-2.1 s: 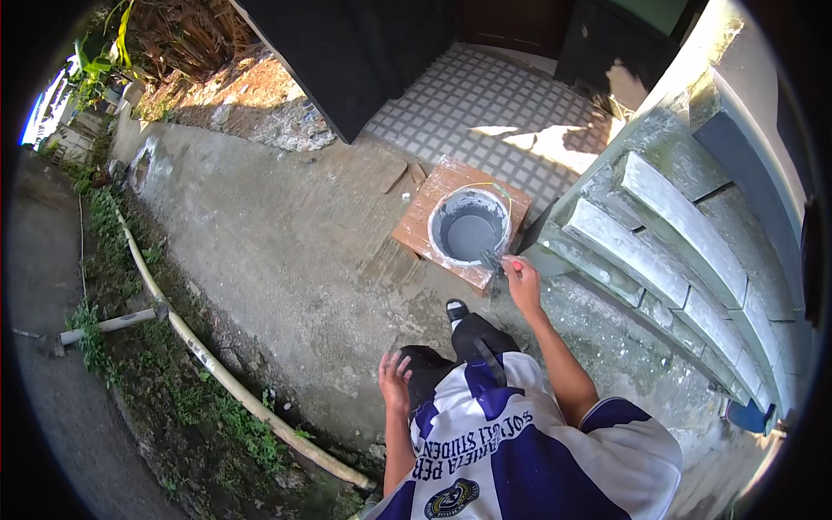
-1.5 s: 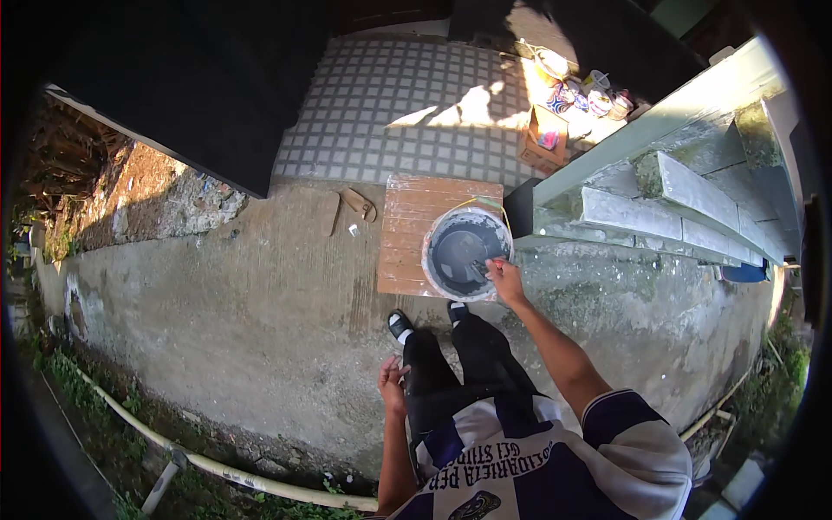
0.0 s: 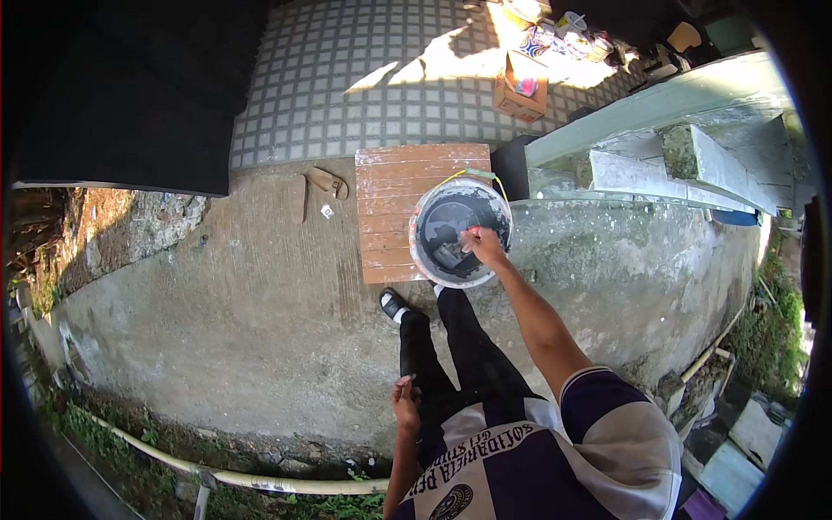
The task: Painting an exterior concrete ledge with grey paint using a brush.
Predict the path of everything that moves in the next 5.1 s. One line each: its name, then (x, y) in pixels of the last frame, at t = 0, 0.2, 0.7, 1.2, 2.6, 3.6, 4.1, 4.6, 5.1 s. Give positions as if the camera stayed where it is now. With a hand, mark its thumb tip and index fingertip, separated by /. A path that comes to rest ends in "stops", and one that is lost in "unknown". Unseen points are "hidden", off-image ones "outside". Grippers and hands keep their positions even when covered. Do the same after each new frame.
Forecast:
paintbrush with red-tipped handle: (458, 246) (459, 242) (459, 238) (444, 253) (509, 265) (615, 334) (660, 354) (708, 312) hidden
left hand: (408, 382)/(409, 379) (402, 380)/(399, 376) (398, 384)/(391, 379) (400, 390)/(392, 385) (336, 348)/(328, 328) (400, 348)/(403, 339) (482, 374)/(479, 359) (435, 335)/(437, 322) (406, 300)/(421, 288)
right hand: (461, 235)/(463, 239) (462, 238)/(462, 240) (457, 232)/(463, 231) (445, 258)/(442, 255) (520, 273)/(515, 272) (616, 357)/(610, 354) (657, 375)/(654, 373) (700, 341)/(699, 333) unknown

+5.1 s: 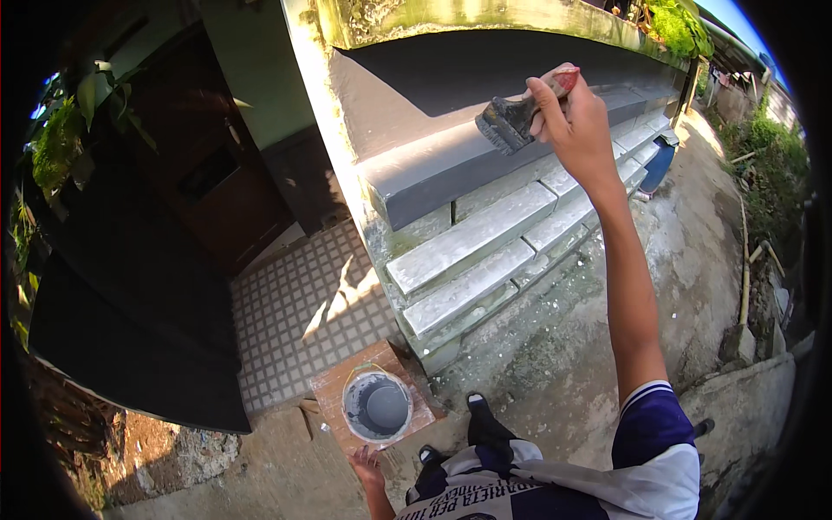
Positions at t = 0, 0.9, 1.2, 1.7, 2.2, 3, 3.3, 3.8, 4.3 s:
paintbrush with red-tipped handle: (523, 112) (422, 71) (336, 145) (401, 107) (435, 117) (406, 201) (501, 281) (471, 306) (428, 274)
left hand: (348, 456)/(362, 448) (366, 465)/(377, 456) (360, 460)/(371, 453) (359, 457)/(372, 450) (360, 462)/(370, 456) (361, 456)/(372, 452) (367, 456)/(373, 452) (375, 449)/(378, 445) (381, 457)/(384, 454)
right hand: (539, 84)/(545, 94) (422, 84)/(434, 74) (352, 146)/(366, 142) (404, 118)/(415, 107) (428, 126)/(435, 117) (441, 224)/(434, 204) (539, 292)/(535, 287) (482, 332)/(475, 325) (439, 294)/(442, 290)

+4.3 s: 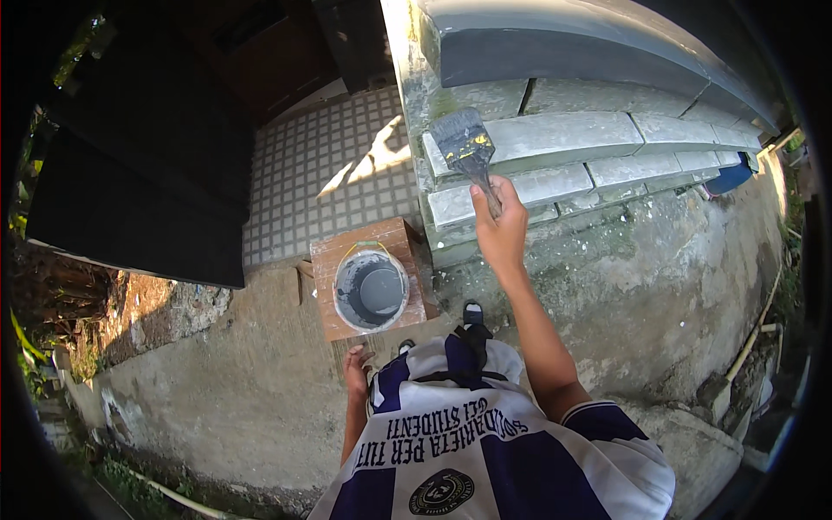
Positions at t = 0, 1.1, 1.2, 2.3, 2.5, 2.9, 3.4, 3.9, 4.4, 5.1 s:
paintbrush with red-tipped handle: (473, 162) (454, 147) (455, 146) (433, 113) (425, 137) (426, 157) (437, 155) (429, 122) (427, 129) (437, 151)
left hand: (357, 352)/(361, 349) (337, 343)/(342, 337) (338, 343)/(344, 337) (344, 349)/(347, 345) (341, 351)/(345, 349) (345, 352)/(348, 349) (346, 352)/(350, 349) (344, 348)/(348, 345) (344, 352)/(347, 349) (342, 355)/(347, 351)
right hand: (479, 192)/(484, 187) (461, 156)/(453, 172) (461, 159)/(453, 174) (431, 139)/(426, 154) (423, 160)/(415, 180) (426, 170)/(421, 193) (441, 164)/(432, 186) (432, 136)/(417, 146) (427, 141)/(420, 151) (436, 167)/(428, 176)

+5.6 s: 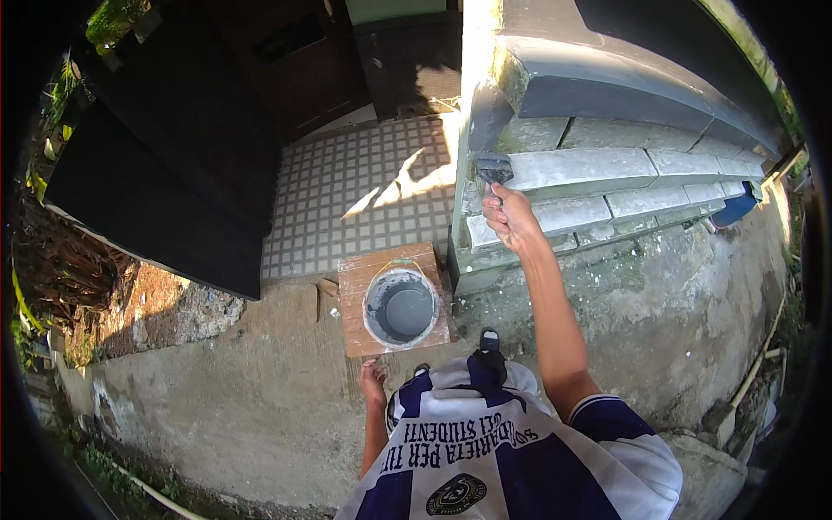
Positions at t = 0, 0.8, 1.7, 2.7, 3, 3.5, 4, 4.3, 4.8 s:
paintbrush with red-tipped handle: (494, 175) (523, 141) (525, 169) (526, 166) (503, 170) (484, 171) (523, 169) (459, 181) (487, 177)
right hand: (494, 185)/(493, 194) (534, 158)/(521, 172) (533, 182)/(523, 198) (535, 193)/(536, 172) (500, 191)/(507, 175) (489, 190)/(487, 179) (521, 188)/(526, 177) (477, 198)/(474, 183) (491, 202)/(491, 185)

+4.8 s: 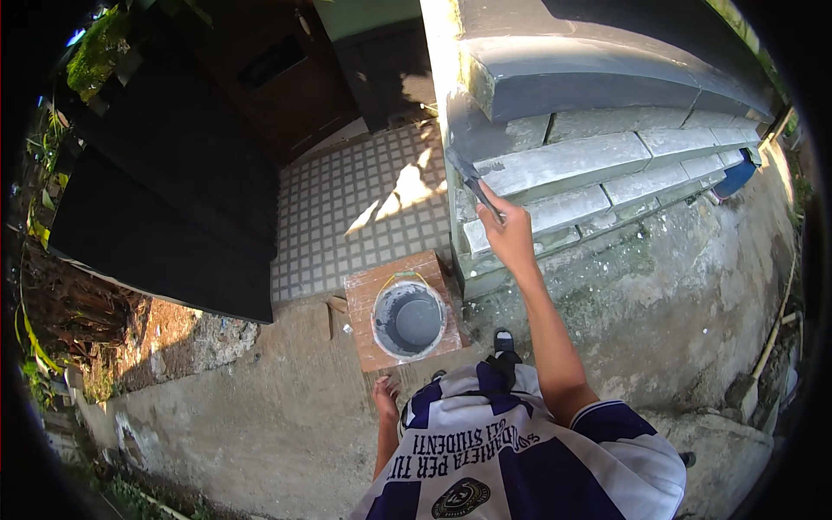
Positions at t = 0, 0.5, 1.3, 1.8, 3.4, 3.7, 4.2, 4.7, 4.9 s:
paintbrush with red-tipped handle: (474, 186) (474, 177) (477, 176) (486, 171) (548, 148) (524, 155) (515, 149) (526, 134) (523, 154)
left hand: (382, 382)/(386, 378) (381, 384)/(385, 380) (374, 380)/(377, 377) (379, 383)/(382, 380) (423, 408)/(422, 408) (411, 392)/(410, 389) (419, 388)/(419, 388) (423, 382)/(424, 381) (427, 383)/(428, 383)
right hand: (481, 212)/(480, 194) (483, 195)/(484, 196) (490, 187)/(490, 189) (491, 187)/(496, 177) (550, 171)/(553, 158) (530, 185)/(531, 169) (526, 175)/(525, 156) (538, 141)/(522, 157) (538, 167)/(523, 184)

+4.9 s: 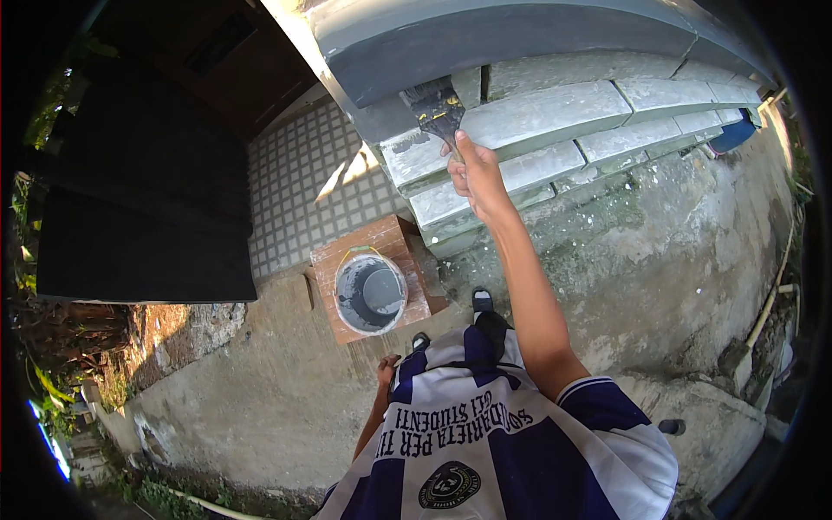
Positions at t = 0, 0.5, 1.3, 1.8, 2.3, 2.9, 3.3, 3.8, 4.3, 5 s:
paintbrush with red-tipped handle: (442, 121) (443, 114) (465, 103) (463, 99) (451, 95) (445, 85) (445, 90) (481, 77) (463, 100) (491, 126)
left hand: (395, 357)/(397, 358) (389, 356)/(391, 355) (383, 366)/(385, 364) (379, 365)/(382, 364) (377, 367)/(381, 367) (377, 375)/(380, 373) unknown
right hand: (463, 135)/(445, 157) (453, 128)/(441, 157) (479, 119)/(467, 154) (468, 116)/(468, 143) (451, 117)/(453, 147) (445, 96)/(453, 138) (444, 100)/(436, 139) (484, 84)/(468, 125) (479, 110)/(475, 149) (502, 131)/(498, 156)

